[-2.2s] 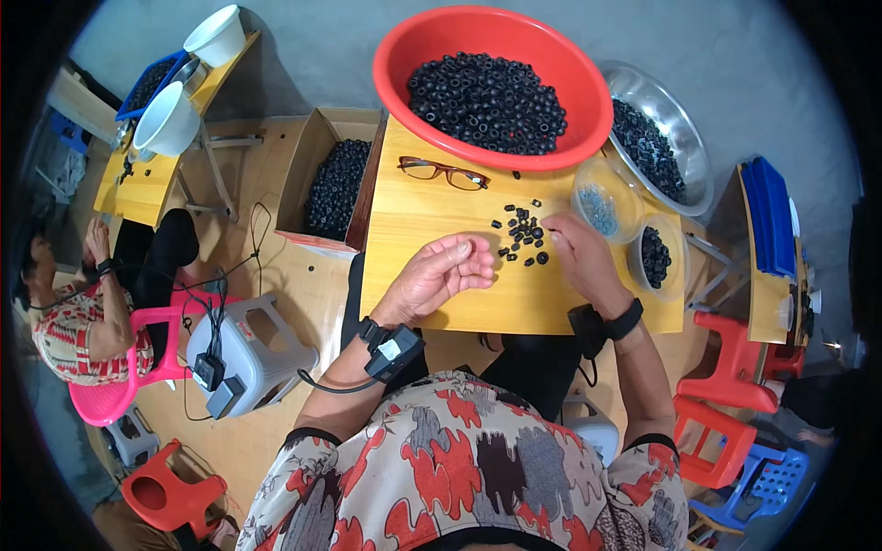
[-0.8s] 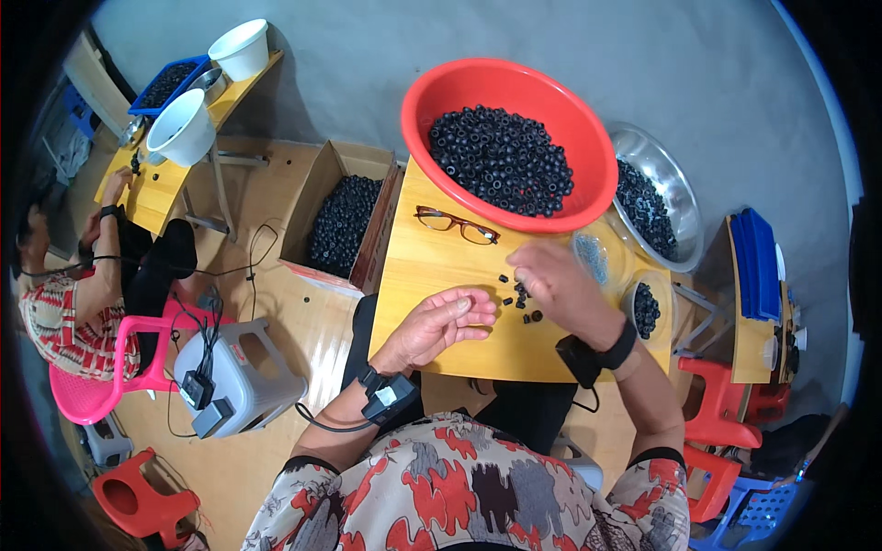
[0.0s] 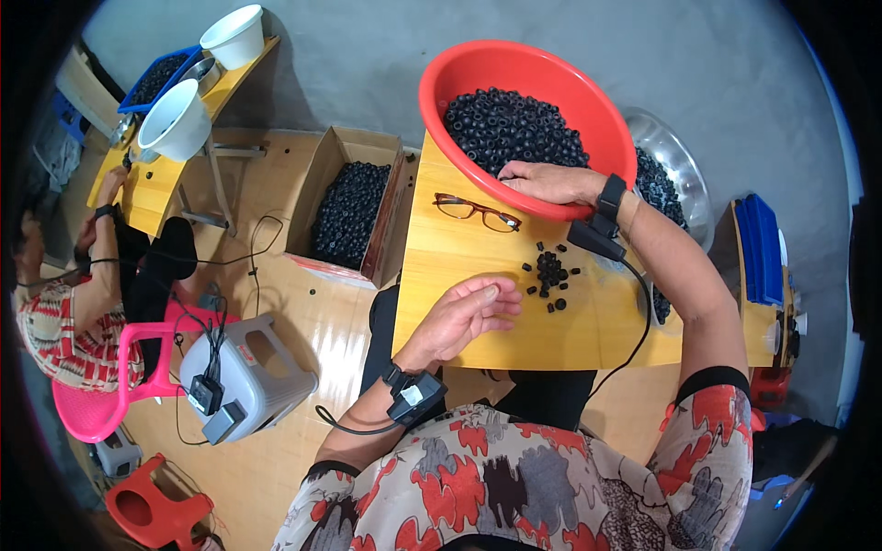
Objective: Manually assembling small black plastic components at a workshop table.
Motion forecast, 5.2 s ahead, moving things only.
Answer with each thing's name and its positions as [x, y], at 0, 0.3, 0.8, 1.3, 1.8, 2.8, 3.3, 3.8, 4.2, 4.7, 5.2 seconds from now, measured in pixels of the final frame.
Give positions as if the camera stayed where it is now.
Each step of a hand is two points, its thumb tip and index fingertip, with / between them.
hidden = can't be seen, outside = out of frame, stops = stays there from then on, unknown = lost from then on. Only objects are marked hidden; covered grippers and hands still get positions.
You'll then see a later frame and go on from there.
handful of black plastic rings: hidden [534, 189] [585, 167] [537, 214] [489, 259] [504, 280] stops
left hand: [491, 286]/[510, 286] [489, 286]/[510, 285] [486, 283]/[507, 280] [432, 277]/[454, 285] [440, 276]/[462, 282] [449, 276]/[470, 278] [445, 281]/[467, 275] unknown
right hand: [503, 186]/[503, 185] [517, 182]/[518, 184] [566, 133]/[566, 146] [484, 274]/[490, 266] [484, 267]/[485, 250] [535, 320]/[536, 307] [601, 288]/[603, 280] [599, 290]/[599, 282] [593, 300]/[595, 296] [579, 294]/[584, 287] [610, 289]/[612, 282]

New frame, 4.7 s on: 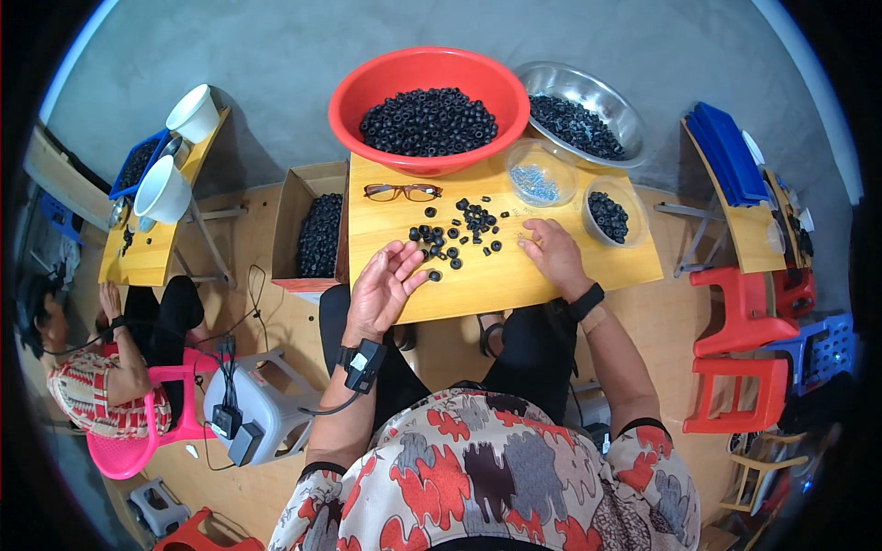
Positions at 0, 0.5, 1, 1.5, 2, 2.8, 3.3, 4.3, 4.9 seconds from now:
right hand: [526, 241]/[529, 234] [536, 219]/[538, 214] [555, 250]/[554, 245] [526, 244]/[528, 241] [564, 247]/[561, 242] [562, 219]/[565, 205] [568, 247]/[573, 236] [564, 229]/[565, 213] [517, 241]/[521, 240]

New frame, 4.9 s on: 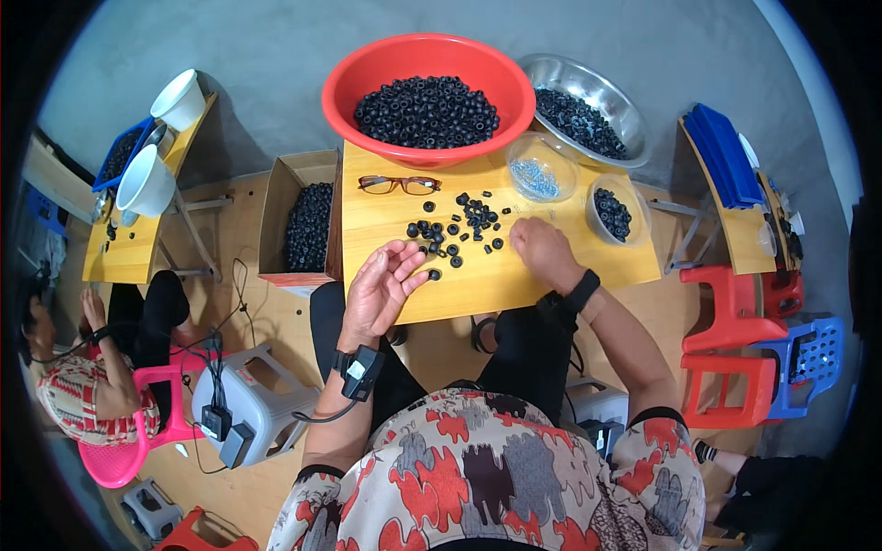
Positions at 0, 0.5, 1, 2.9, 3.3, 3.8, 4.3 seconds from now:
bunch of small metal springs: hidden [533, 180] [533, 176] [528, 246] [530, 241] stops
right hand: [514, 237]/[518, 236] [531, 175]/[535, 167] [531, 180]/[528, 170] [517, 267]/[517, 260] [599, 264]/[605, 250] [531, 239]/[534, 233] [655, 264]/[657, 258]

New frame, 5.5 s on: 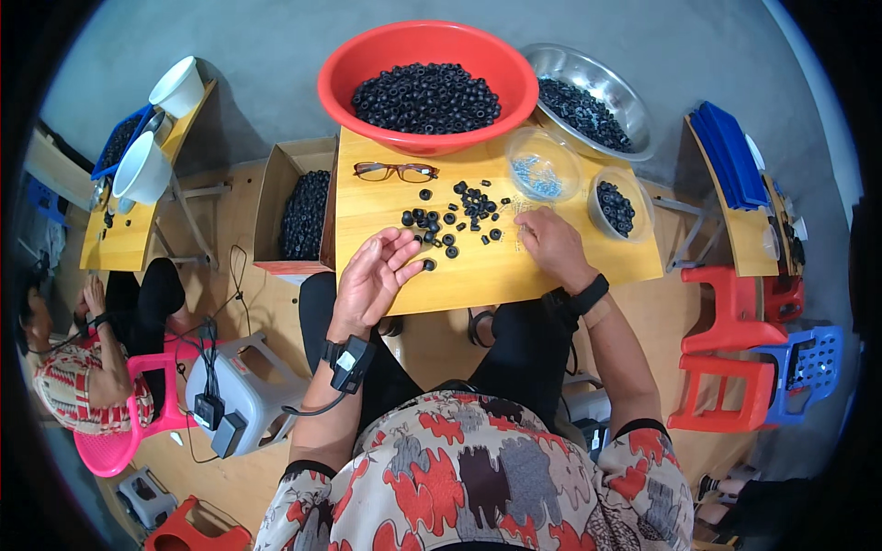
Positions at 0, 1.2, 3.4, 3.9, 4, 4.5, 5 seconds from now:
black plastic ring housing: [495, 234] [495, 234] [474, 284] [469, 288] [474, 291] [469, 284] [477, 285]
single small metal spring: hidden hidden hidden hidden hidden [492, 239] [477, 296]
left hand: [372, 240]/[394, 233] [375, 239]/[396, 232] [470, 310]/[471, 284] stops
right hand: [525, 231]/[524, 226] [512, 281]/[506, 275] [509, 290]/[503, 277] [529, 244]/[530, 239] [511, 241]/[513, 236] [502, 243]/[497, 234] [489, 294]/[477, 284]

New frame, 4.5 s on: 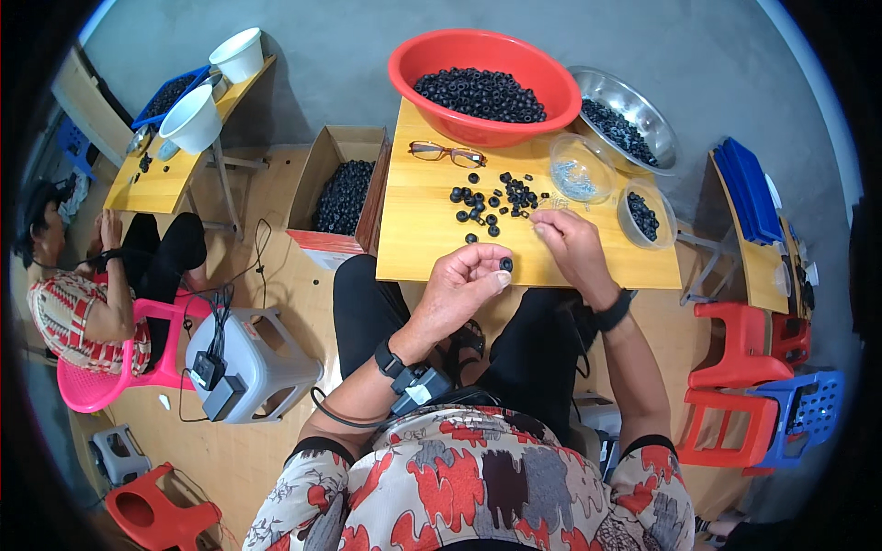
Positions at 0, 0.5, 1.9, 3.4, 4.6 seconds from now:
black plastic ring housing: [506, 264] [514, 267] [528, 287] [511, 265] [514, 267]
small black plastic plunger: [525, 215] [525, 215] [527, 215] [514, 264] [516, 264]
single small metal spring: [533, 223] [520, 264] hidden hidden hidden
left hand: [507, 277]/[511, 256] [511, 280]/[516, 258] [522, 296]/[529, 279] [503, 273]/[506, 255] [501, 271]/[510, 253]
right hand: [542, 227]/[538, 219] [530, 264]/[521, 252] [535, 220]/[535, 212] [523, 268]/[515, 255] [523, 263]/[519, 253]

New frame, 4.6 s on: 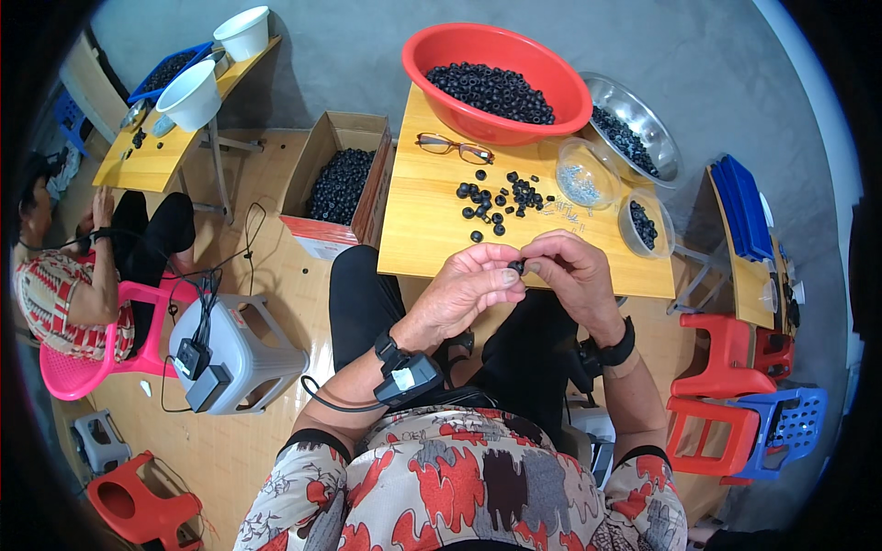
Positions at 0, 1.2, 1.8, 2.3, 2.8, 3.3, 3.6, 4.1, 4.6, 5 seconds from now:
black plastic ring housing: [515, 267] [515, 259] [515, 262] [520, 265] [518, 274] [522, 294] [522, 297] [531, 294] [534, 296] [538, 301]
small black plastic plunger: [524, 264] hidden [524, 254] hidden hidden hidden hidden [539, 301] [542, 302] [549, 307]
left hand: [508, 271]/[517, 253] [499, 254]/[509, 241] [500, 246]/[519, 251] [511, 257]/[524, 272] [512, 274]/[520, 289] [519, 298]/[524, 308] [520, 304]/[523, 316] [524, 291]/[531, 310] [526, 298]/[532, 304] [533, 303]/[538, 309]
right hand: [531, 264]/[528, 254] [512, 281]/[526, 246] [509, 273]/[528, 247] [508, 281]/[523, 255] [514, 289]/[534, 275] [511, 306]/[535, 288] [511, 315]/[531, 293] [518, 303]/[548, 294] [528, 301]/[555, 293] [529, 313]/[563, 294]

